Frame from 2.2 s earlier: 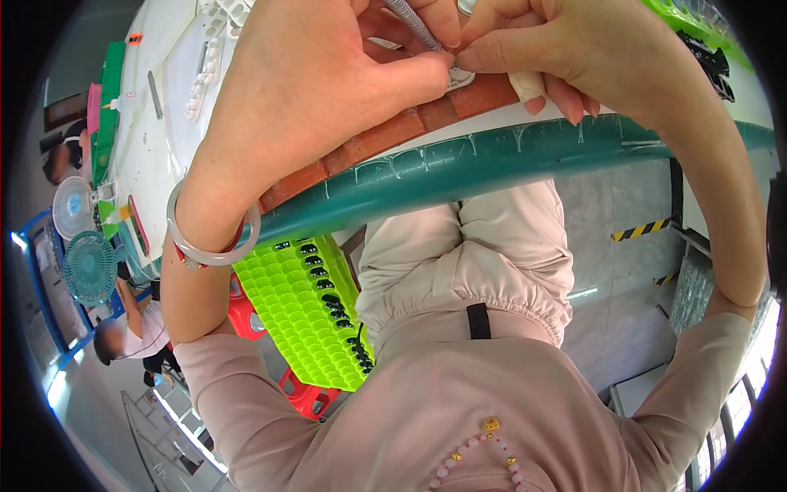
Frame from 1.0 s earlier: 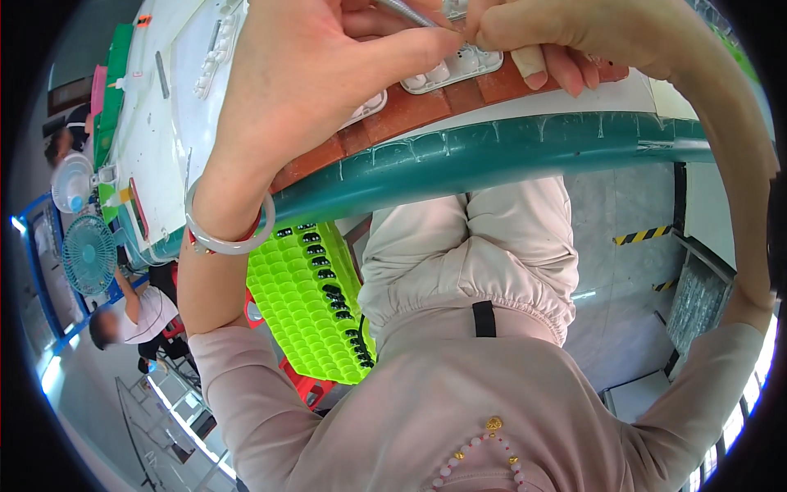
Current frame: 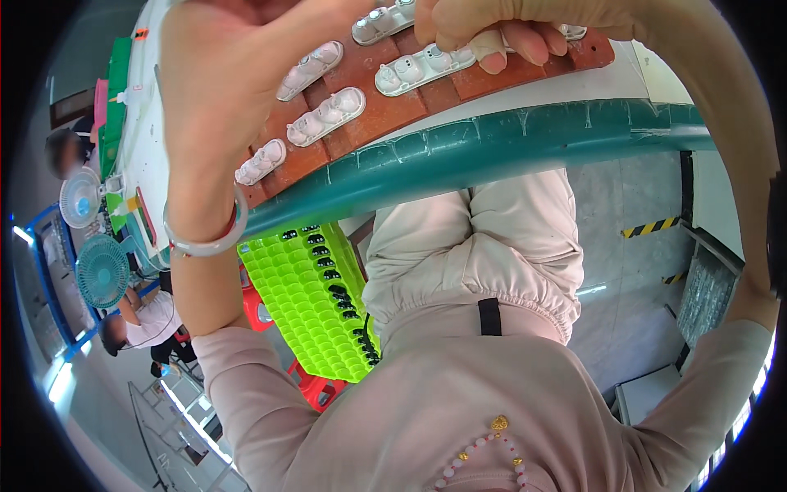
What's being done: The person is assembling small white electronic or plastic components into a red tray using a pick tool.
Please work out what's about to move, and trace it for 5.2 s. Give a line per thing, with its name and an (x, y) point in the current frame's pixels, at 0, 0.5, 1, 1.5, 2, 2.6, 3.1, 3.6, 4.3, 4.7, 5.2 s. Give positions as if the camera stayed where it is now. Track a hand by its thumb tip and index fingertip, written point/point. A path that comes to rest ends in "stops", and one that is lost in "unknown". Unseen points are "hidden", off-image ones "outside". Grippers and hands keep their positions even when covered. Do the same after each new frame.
silver pick tool with white end: (370, 10) (351, 18) (329, 36) (328, 28) (337, 40) (270, 62) (291, 65) (295, 70) (289, 150) (290, 181) (300, 195)
left hand: (353, 13)/outside (421, 51)/(396, 22) (388, 61)/(375, 44) (384, 60)/(370, 17) (395, 69)/(386, 39) (313, 85)/(304, 40) (346, 91)/(333, 67) (349, 93)/(332, 74) (341, 150)/(338, 130) (333, 153)/(317, 150) (344, 162)/(321, 171)
right hand: (433, 36)/(458, 57) (472, 35)/(509, 52) (456, 44)/(496, 51) (455, 37)/(487, 61) (447, 46)/(482, 68) (427, 53)/(468, 77) (444, 51)/(468, 68) (385, 61)/(424, 84) (357, 69)/(392, 95) (372, 75)/(409, 96) (382, 86)/(409, 102)

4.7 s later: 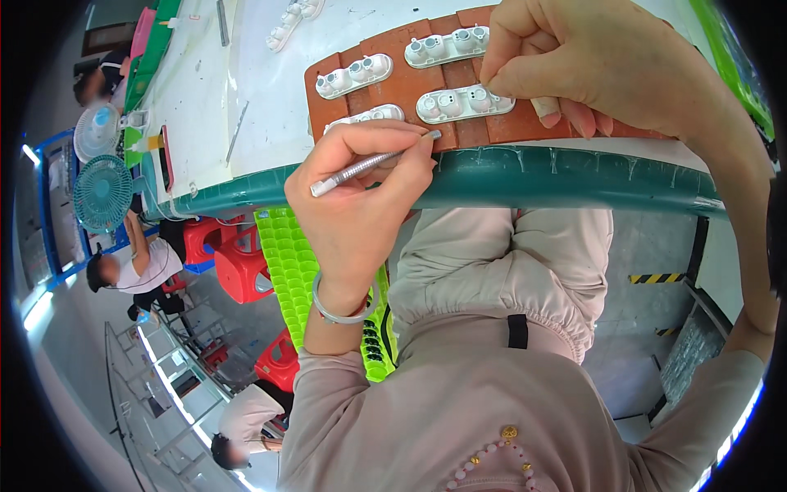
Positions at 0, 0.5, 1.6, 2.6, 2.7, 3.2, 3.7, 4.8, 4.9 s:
silver pick tool with white end: (373, 162) (382, 180) (388, 75) (345, 67) (375, 81) hidden hidden (200, 317) (217, 335)
left hand: (426, 144)/(412, 138) (435, 157)/(412, 160) (447, 94)/(429, 33) (413, 81)/(396, 31) (428, 103)/(418, 44) (458, 99)/(452, 56) (506, 79)/(480, 36) (198, 309)/(187, 292) (207, 331)/(194, 316)
right hand: (512, 84)/(534, 114) (512, 96)/(526, 118) (522, 86)/(523, 99) (492, 96)/(512, 115) (516, 96)/(527, 108) (499, 67)/(531, 90) (511, 59)/(513, 68) (493, 6)/(504, 13) (491, 5)/(502, 11)

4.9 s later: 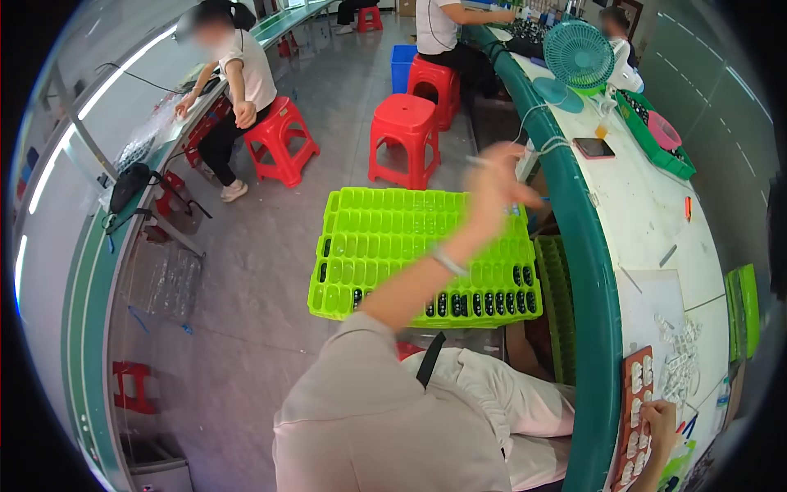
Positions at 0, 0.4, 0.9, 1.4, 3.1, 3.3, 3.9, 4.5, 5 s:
silver pick tool with white end: (492, 166) (257, 164) (257, 159) (305, 143) (638, 360) (639, 364) (668, 314) (668, 319) (668, 347)
left hand: (511, 165)/(523, 154) (253, 172)/(257, 156) (252, 165)/(255, 143) (305, 140)/(312, 142) (654, 358)/(629, 391) (652, 366)/(632, 386) (680, 298)/(664, 328) (669, 331)/(665, 335) (661, 363)/(666, 358)
right hand: (646, 410)/(641, 413) (652, 415)/(648, 414) (655, 416)/(651, 417) (650, 418)/(645, 421) (637, 392)/(656, 374) (639, 389)/(652, 381) (690, 416)/(693, 414) (686, 404)/(685, 402) (646, 430)/(652, 422)

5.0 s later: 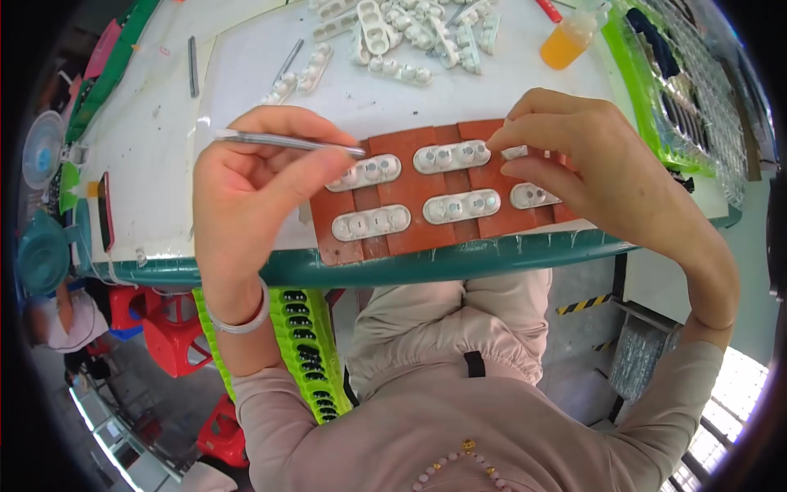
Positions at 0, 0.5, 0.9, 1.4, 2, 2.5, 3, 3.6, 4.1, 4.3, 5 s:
silver pick tool with white end: (290, 143) (269, 240) (286, 253) (286, 250) (275, 243) (281, 246) (274, 250) (388, 159) (389, 169) (389, 176) (328, 177)
left hand: (333, 159)/(326, 130) (345, 248)/(330, 224) (325, 246)/(310, 241) (328, 247)/(313, 242) (315, 241)/(307, 225) (321, 246)/(310, 235) (314, 253)/(303, 241) (429, 199)/(426, 174) (420, 200)/(422, 182) (420, 200)/(421, 188) (360, 198)/(357, 162)
right hand: (519, 162)/(504, 141) (498, 229)/(484, 213) (474, 238)/(468, 227) (476, 223)/(466, 213) (489, 218)/(480, 210) (483, 232)/(476, 226) (481, 188)/(465, 180) (463, 193)/(463, 199) (457, 196)/(464, 207) (461, 202)/(467, 215) (448, 198)/(472, 207)

